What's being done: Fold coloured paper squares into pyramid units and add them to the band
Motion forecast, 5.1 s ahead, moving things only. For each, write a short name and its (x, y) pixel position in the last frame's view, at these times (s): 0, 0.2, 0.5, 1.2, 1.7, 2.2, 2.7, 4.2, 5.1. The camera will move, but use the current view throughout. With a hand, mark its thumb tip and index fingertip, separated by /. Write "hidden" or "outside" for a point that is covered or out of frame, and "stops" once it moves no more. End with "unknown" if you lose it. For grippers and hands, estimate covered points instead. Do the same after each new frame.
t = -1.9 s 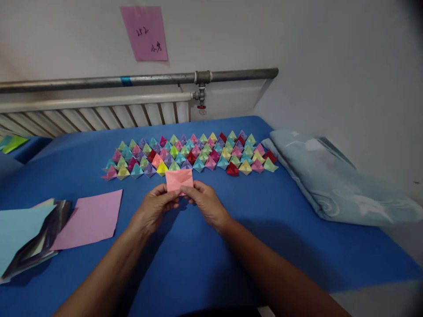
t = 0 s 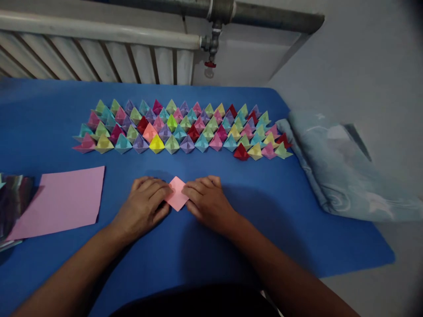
salmon-pink folded origami paper: (176, 194) (177, 191) (178, 186) (177, 187) (178, 186) (176, 185) (173, 188) (181, 186) (178, 186)
left hand: (170, 200)/(174, 194) (170, 198)/(174, 193) (168, 192)/(169, 193) (170, 186)/(163, 192) (173, 190)/(175, 188) (164, 202)/(175, 194) (154, 213)/(170, 197) (177, 192)/(176, 185) (175, 192)/(176, 183)
right hand: (187, 200)/(182, 196) (188, 196)/(186, 196) (187, 189)/(187, 193) (187, 185)/(190, 191) (185, 187)/(190, 189) (175, 204)/(171, 190) (174, 203)/(172, 183) (192, 170)/(187, 164) (189, 191)/(183, 184)

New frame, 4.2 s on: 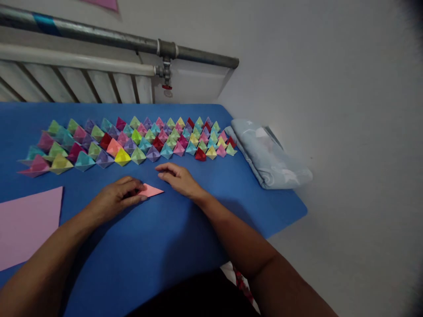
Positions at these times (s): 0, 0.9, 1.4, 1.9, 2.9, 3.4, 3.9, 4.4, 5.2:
salmon-pink folded origami paper: (149, 190) (146, 190) (147, 190) (146, 190) (144, 190) (143, 190) (145, 188) (147, 189) (133, 181)
left hand: (145, 196)/(145, 191) (143, 196)/(144, 189) (142, 196)/(144, 192) (142, 195)/(144, 191) (142, 196)/(143, 193) (142, 196)/(144, 191) (146, 192)/(148, 189) (146, 192)/(151, 189) (133, 181)/(136, 183)
right hand: (157, 173)/(153, 170) (157, 193)/(151, 188) (158, 194)/(151, 191) (156, 189)/(151, 189) (153, 191)/(153, 193) (152, 187)/(153, 190) (151, 183)/(147, 189) (150, 186)/(146, 191) (150, 182)/(150, 174)

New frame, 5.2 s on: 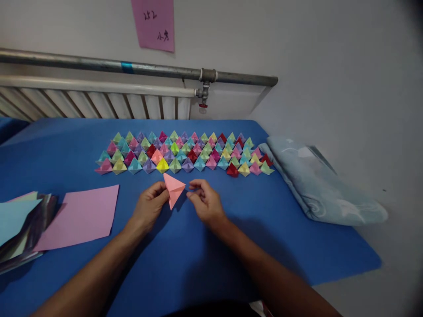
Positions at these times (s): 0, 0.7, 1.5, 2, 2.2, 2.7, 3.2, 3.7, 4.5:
salmon-pink folded origami paper: (173, 189) (171, 200) (178, 198) (179, 196) (179, 195) (179, 200) (179, 198) (183, 205) (185, 206)
left hand: (174, 190)/(174, 191) (179, 201)/(177, 198) (177, 198)/(177, 194) (174, 199)/(175, 194) (174, 201)/(176, 194) (180, 199)/(175, 190) (182, 198)/(180, 199) (186, 207)/(180, 213) (187, 208)/(181, 215)
right hand: (188, 192)/(188, 184) (185, 197)/(183, 195) (185, 199)/(176, 194) (187, 196)/(179, 193) (189, 198)/(181, 196) (183, 196)/(186, 191) (184, 193)/(185, 197) (184, 193)/(184, 198) (185, 191)/(189, 199)

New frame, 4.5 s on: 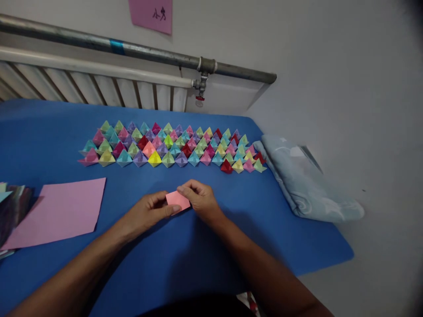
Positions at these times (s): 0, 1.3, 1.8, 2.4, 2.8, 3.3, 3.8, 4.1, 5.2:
salmon-pink folded origami paper: (178, 202) (171, 216) (171, 212) stops
left hand: (180, 204)/(172, 211) (167, 211)/(165, 214) (164, 223)/(173, 221) (168, 222)/(172, 215) (169, 222)/(176, 213) (170, 219)/(174, 212) (169, 207)/(168, 210) (171, 204)/(168, 210) (163, 209)/(162, 206)
right hand: (178, 187)/(182, 195) (167, 201)/(171, 199) (177, 207)/(175, 208) (178, 215)/(175, 215) (178, 216)/(175, 214) (178, 213)/(178, 214) (177, 208)/(181, 210) (176, 205)/(180, 208) (179, 206)/(183, 204)

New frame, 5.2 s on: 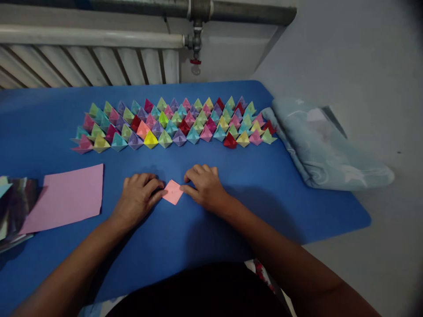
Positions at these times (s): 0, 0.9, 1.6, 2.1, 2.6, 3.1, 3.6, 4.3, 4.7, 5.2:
salmon-pink folded origami paper: (172, 192) (174, 192) (180, 176) (179, 181) (179, 182) (180, 183) (180, 184) stops
left hand: (165, 190)/(164, 187) (173, 187)/(170, 182) (177, 180)/(173, 175) (180, 187)/(172, 191) (178, 184)/(178, 185) (178, 179)/(177, 180) (173, 189)/(177, 186) (173, 189)/(178, 186) (175, 189)/(181, 187) (176, 189)/(185, 183)
right hand: (180, 186)/(185, 183) (187, 172)/(189, 173) (179, 180)/(188, 184) (181, 183)/(191, 186) (178, 184)/(187, 189) (180, 180)/(182, 182) (187, 188)/(184, 186) stops

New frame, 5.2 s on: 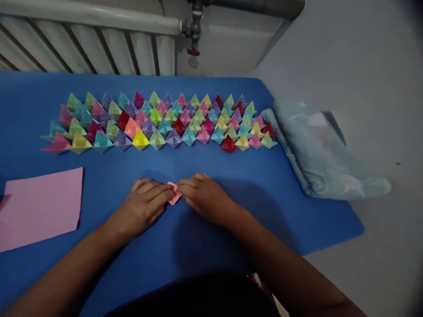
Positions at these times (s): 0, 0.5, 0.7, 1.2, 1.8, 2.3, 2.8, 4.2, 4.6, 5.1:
left hand: (167, 198)/(178, 192) (171, 197)/(177, 190) (170, 195)/(175, 190) (171, 189)/(171, 189) (170, 192)/(170, 187) (168, 196)/(173, 192) (165, 197)/(171, 193) (172, 192)/(179, 181) (173, 187)/(175, 179) (175, 184)/(176, 175)
right hand: (182, 196)/(176, 193) (182, 193)/(181, 194) (182, 191)/(182, 193) (183, 187)/(182, 192) (181, 190)/(180, 193) (181, 192)/(177, 192) (182, 194)/(177, 196) (183, 189)/(183, 194) stops

